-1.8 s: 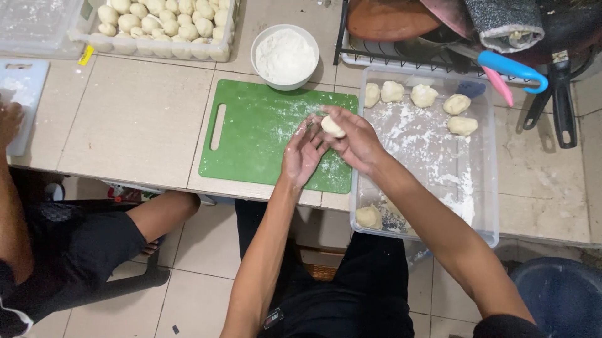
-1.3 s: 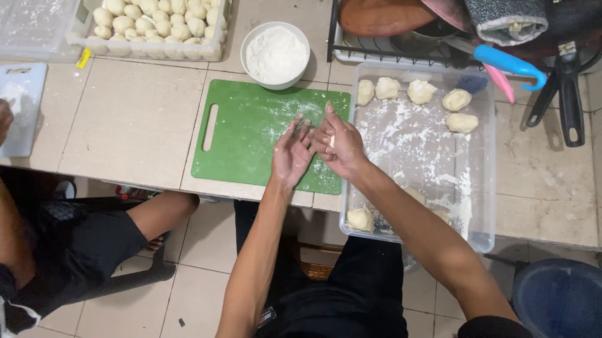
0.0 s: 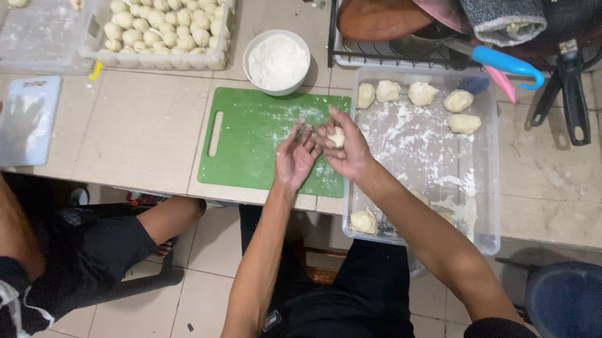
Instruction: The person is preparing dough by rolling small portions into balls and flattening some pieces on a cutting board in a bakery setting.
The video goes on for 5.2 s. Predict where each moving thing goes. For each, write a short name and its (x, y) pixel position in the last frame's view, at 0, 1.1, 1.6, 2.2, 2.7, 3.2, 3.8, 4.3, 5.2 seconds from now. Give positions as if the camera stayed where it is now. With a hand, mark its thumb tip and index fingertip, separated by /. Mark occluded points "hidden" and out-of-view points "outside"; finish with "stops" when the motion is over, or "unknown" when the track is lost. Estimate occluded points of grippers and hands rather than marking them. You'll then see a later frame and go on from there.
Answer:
small piece of pale dough: (337, 137) hidden hidden (299, 214) (297, 175) (313, 135) (305, 148) (307, 139) (297, 147)
left hand: (295, 130)/(302, 120) (275, 153)/(296, 150) (272, 177)/(303, 157) (343, 197)/(347, 180) (297, 148)/(296, 165) (304, 126)/(319, 125) (302, 129)/(306, 136) (300, 126)/(310, 132) (294, 127)/(307, 130)
right hand: (333, 107)/(331, 130) (285, 216)/(267, 169) (283, 212)/(271, 173) (281, 226)/(275, 175) (307, 158)/(310, 115) (314, 144)/(311, 117) (309, 159)/(303, 129) (309, 159)/(306, 124) (307, 166)/(302, 129)

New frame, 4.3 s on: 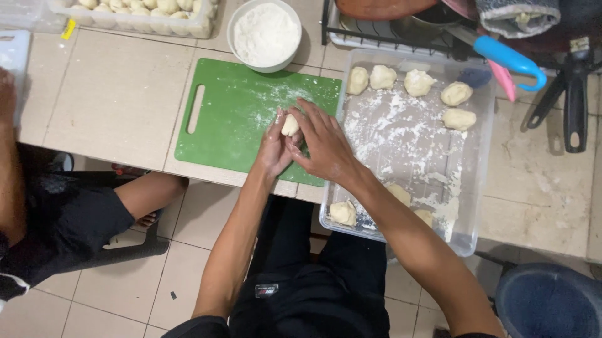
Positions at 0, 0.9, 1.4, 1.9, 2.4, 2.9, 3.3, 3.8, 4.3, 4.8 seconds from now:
small piece of pale dough: (290, 125) (279, 132) (275, 144) (289, 128) (280, 132) (276, 140) stops
left hand: (283, 110)/(293, 117) (277, 110)/(291, 115) (268, 107)/(267, 135) (298, 124)/(299, 107) (283, 154)/(288, 141) (262, 165)/(269, 137) (266, 171)/(274, 152) (268, 171)/(275, 160) (258, 166)/(273, 141) (264, 168)/(274, 140)
right hand: (290, 147)/(288, 109) (287, 154)/(284, 114) (289, 148)/(286, 113) (291, 145)/(287, 116) (304, 155)/(294, 142) (296, 166)/(284, 147) (289, 156)/(285, 147) (285, 153)/(279, 138) (295, 167)/(280, 147) (293, 157)/(281, 136)

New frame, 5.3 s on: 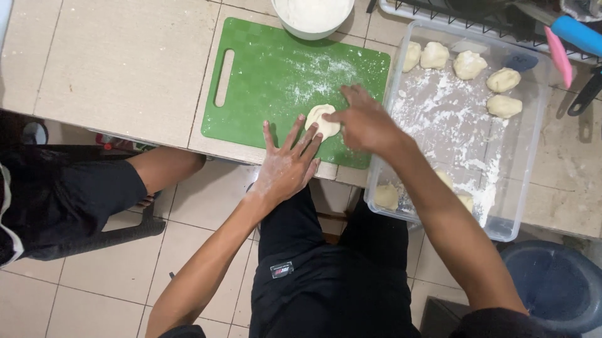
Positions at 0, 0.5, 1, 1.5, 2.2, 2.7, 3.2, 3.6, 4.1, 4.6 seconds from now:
small piece of pale dough: (323, 121) (320, 122) (322, 124) (323, 123) (319, 125) (316, 126) (320, 129) (322, 121) (318, 132) (319, 134)
left hand: (318, 161)/(322, 137) (321, 157)/(325, 125) (326, 160)/(326, 136) (322, 162)/(316, 131) (311, 161)/(316, 130) (305, 153)/(305, 135) (316, 160)/(315, 140) (323, 155)/(319, 130) (314, 143)/(313, 133) (317, 135)/(307, 117)
right hand: (349, 135)/(329, 123) (349, 146)/(336, 129) (345, 138)/(326, 115) (339, 139)/(327, 125) (338, 148)/(326, 119) (341, 145)/(323, 124) (339, 133)/(323, 108) (341, 139)/(326, 121) (336, 119)/(331, 95) (328, 141)/(323, 122)

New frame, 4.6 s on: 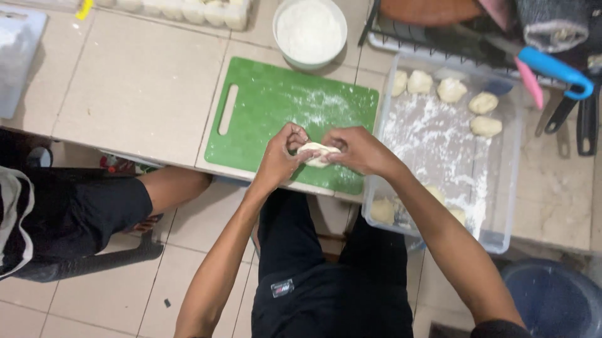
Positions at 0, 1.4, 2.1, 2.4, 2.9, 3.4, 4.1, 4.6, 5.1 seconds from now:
small piece of pale dough: (318, 154) (314, 32) (323, 12) (320, 43) (340, 49) (377, 124) (357, 137) (320, 125) (316, 128)
left hand: (316, 155)/(307, 139) (293, 118)/(301, 109) (290, 119)/(299, 110) (291, 118)/(300, 111) (295, 111)/(302, 99) (346, 103)/(359, 94) (346, 114)/(365, 104) (315, 101)/(322, 115) (310, 104)/(319, 115)
right hand: (326, 160)/(322, 144) (318, 20)/(319, 16) (313, 4)/outside (318, 37)/(321, 25) (345, 42)/(339, 35) (375, 90)/(365, 122) (349, 137)/(350, 95) (336, 142)/(331, 106) (341, 135)/(337, 100)

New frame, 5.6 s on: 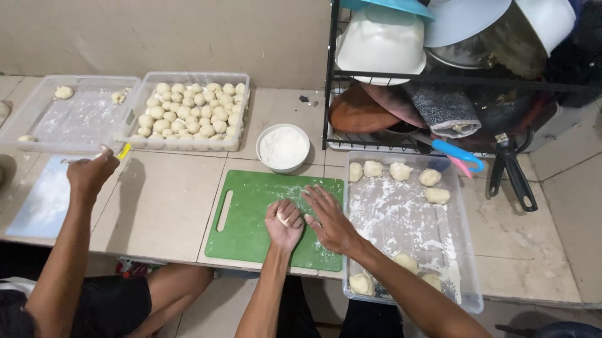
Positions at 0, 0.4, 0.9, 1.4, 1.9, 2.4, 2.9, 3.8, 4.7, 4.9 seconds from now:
small piece of pale dough: (283, 219) (283, 211) (286, 210) (289, 209) (287, 211) (284, 212) (283, 216) (290, 206) (286, 213) (296, 204)
left hand: (278, 200)/(280, 209) (277, 194)/(288, 197) (277, 196)/(280, 214) (285, 193)/(294, 194) (284, 195)/(282, 214) (278, 194)/(286, 198) (278, 199)/(278, 211) (283, 198)/(285, 197) (282, 195)/(284, 207) (290, 196)/(295, 188)

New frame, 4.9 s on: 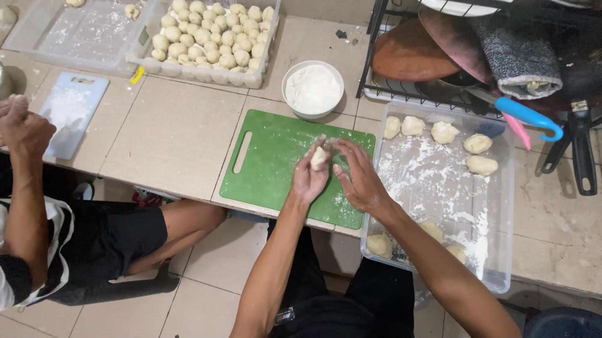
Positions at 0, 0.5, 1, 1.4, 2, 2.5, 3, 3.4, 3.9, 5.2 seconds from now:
small piece of pale dough: (320, 158) (314, 159) (308, 161) (309, 162) (311, 163) (318, 159) (319, 159) (319, 158) (312, 164) (304, 165)
left hand: (314, 148)/(321, 140) (298, 143)/(299, 168) (300, 144)/(308, 150) (299, 144)/(301, 163) (303, 145)/(307, 152) (314, 150)/(318, 142) (306, 146)/(309, 159) (310, 150)/(315, 147) (305, 145)/(308, 156) (300, 147)/(300, 158)

